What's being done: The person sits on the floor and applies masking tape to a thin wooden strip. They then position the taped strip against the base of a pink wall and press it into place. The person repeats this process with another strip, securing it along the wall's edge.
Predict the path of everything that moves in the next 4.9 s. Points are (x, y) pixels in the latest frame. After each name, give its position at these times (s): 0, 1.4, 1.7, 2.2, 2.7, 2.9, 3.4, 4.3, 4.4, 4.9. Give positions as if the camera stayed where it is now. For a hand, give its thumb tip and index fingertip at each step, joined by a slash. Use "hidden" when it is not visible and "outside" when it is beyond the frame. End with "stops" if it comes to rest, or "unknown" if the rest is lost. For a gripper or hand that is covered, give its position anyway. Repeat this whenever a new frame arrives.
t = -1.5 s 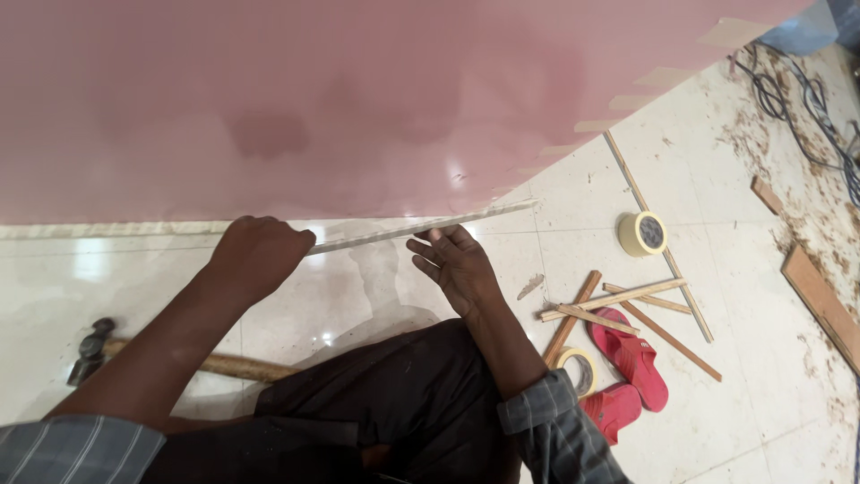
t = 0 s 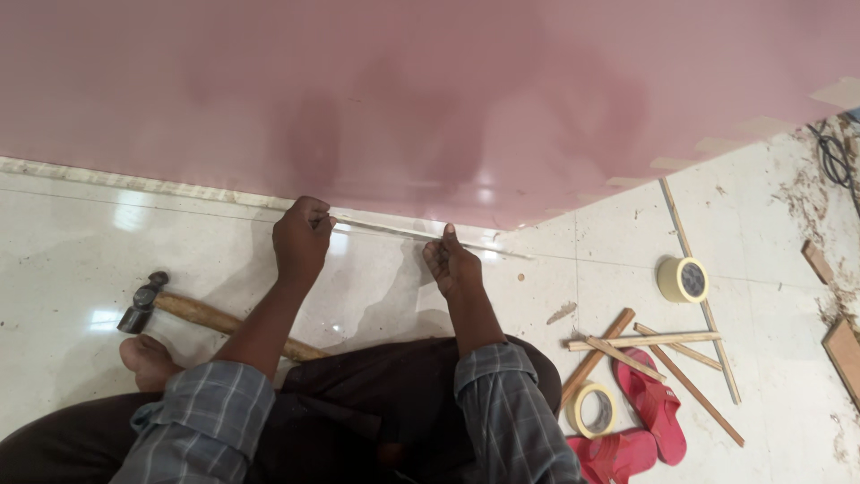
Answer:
thin wooden strip with masking tape: (425, 237) (415, 231) (409, 228) (410, 219) (409, 224) (409, 223) (408, 222) (405, 219) (404, 221) (401, 225)
left hand: (332, 218)/(326, 212) (348, 229)/(328, 223) (323, 219)/(314, 216) (322, 215)/(313, 216) (322, 220)/(313, 220) (321, 218)/(312, 217) (319, 214)/(311, 218) (369, 247)/(351, 216) (368, 249)/(351, 215) (363, 253)/(348, 215)
right hand: (450, 226)/(440, 239) (444, 220)/(433, 238) (434, 216)/(423, 233) (428, 219)/(421, 231) (422, 220)/(418, 239) (419, 221)/(418, 238) (416, 218)/(416, 235) stops

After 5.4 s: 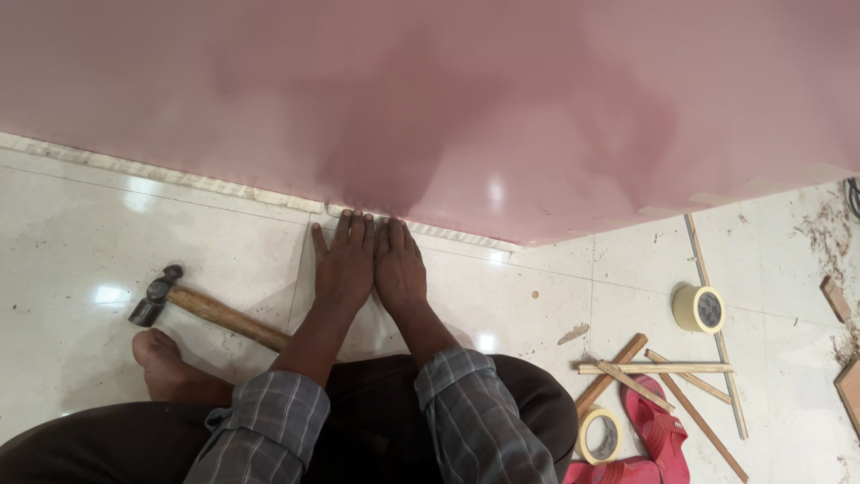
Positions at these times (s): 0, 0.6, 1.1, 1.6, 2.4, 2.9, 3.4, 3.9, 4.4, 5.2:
thin wooden strip with masking tape: (421, 229) (424, 235) (423, 251) (425, 239) (443, 254) (445, 238) (456, 230) (457, 223) (449, 226) (479, 250)
left hand: (369, 250)/(366, 218) (361, 248)/(367, 218) (362, 244)/(366, 222) (362, 240)/(364, 230) (369, 271)/(370, 229) (372, 271)/(368, 229) (372, 271)/(367, 229) (374, 270)/(369, 228) (404, 276)/(402, 240) (438, 271)/(443, 249)
right hand: (381, 251)/(385, 221) (382, 236)/(386, 225) (373, 255)/(384, 225) (388, 248)/(384, 227) (388, 247)/(384, 228) (458, 284)/(452, 255) (469, 288)/(460, 252) (479, 286)/(460, 252) (477, 288)/(453, 251) (470, 273)/(452, 255)

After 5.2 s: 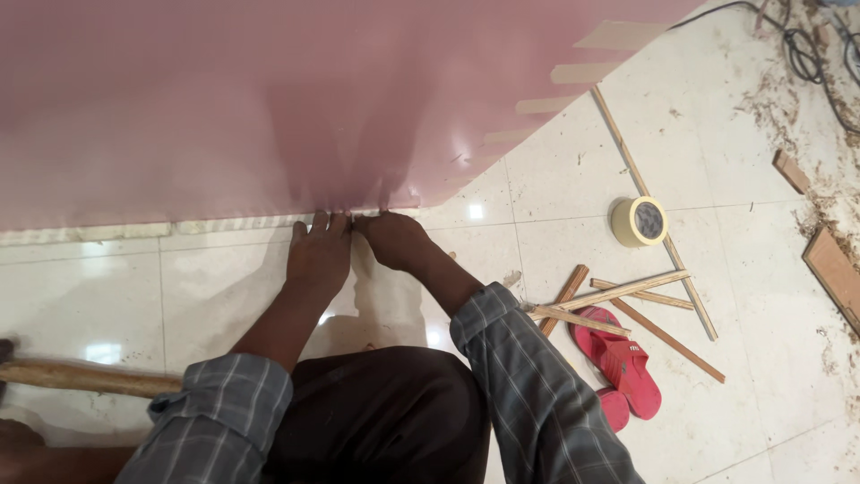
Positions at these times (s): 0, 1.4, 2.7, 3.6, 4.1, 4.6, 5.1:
thin wooden strip with masking tape: (297, 221) (297, 216) (266, 235) stops
ball-peen hammer with wooden handle: (101, 380) (101, 380) (101, 380) (180, 387) (148, 337) (242, 332) (355, 301)
left hand: (339, 243)/(342, 217) (355, 258)/(361, 218) (186, 267)/(186, 243) (230, 375)/(243, 353) (200, 338)/(196, 303) (286, 321)/(275, 295) (384, 293)/(384, 286)
right hand: (378, 237)/(356, 221) (400, 249)/(388, 216) (218, 339)/(230, 311) (196, 483)/(219, 394) (200, 451)/(189, 368) (261, 438)/(275, 354) (359, 398)/(372, 331)

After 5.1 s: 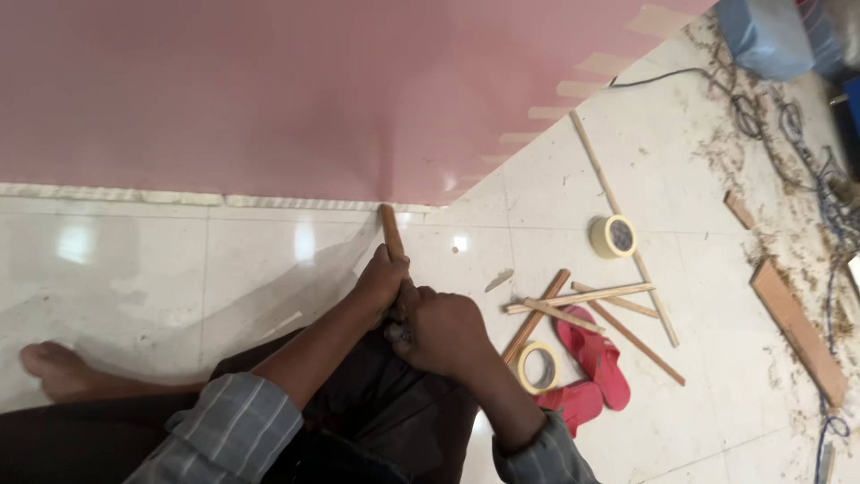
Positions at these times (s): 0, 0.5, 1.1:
ball-peen hammer with wooden handle: (398, 262) (411, 250) (196, 207)
left hand: (409, 269)/(406, 267) (344, 265)/(327, 238) (280, 257)/(262, 223)
right hand: (399, 343)/(408, 289) (445, 271)/(443, 248) (288, 198)/(285, 189)

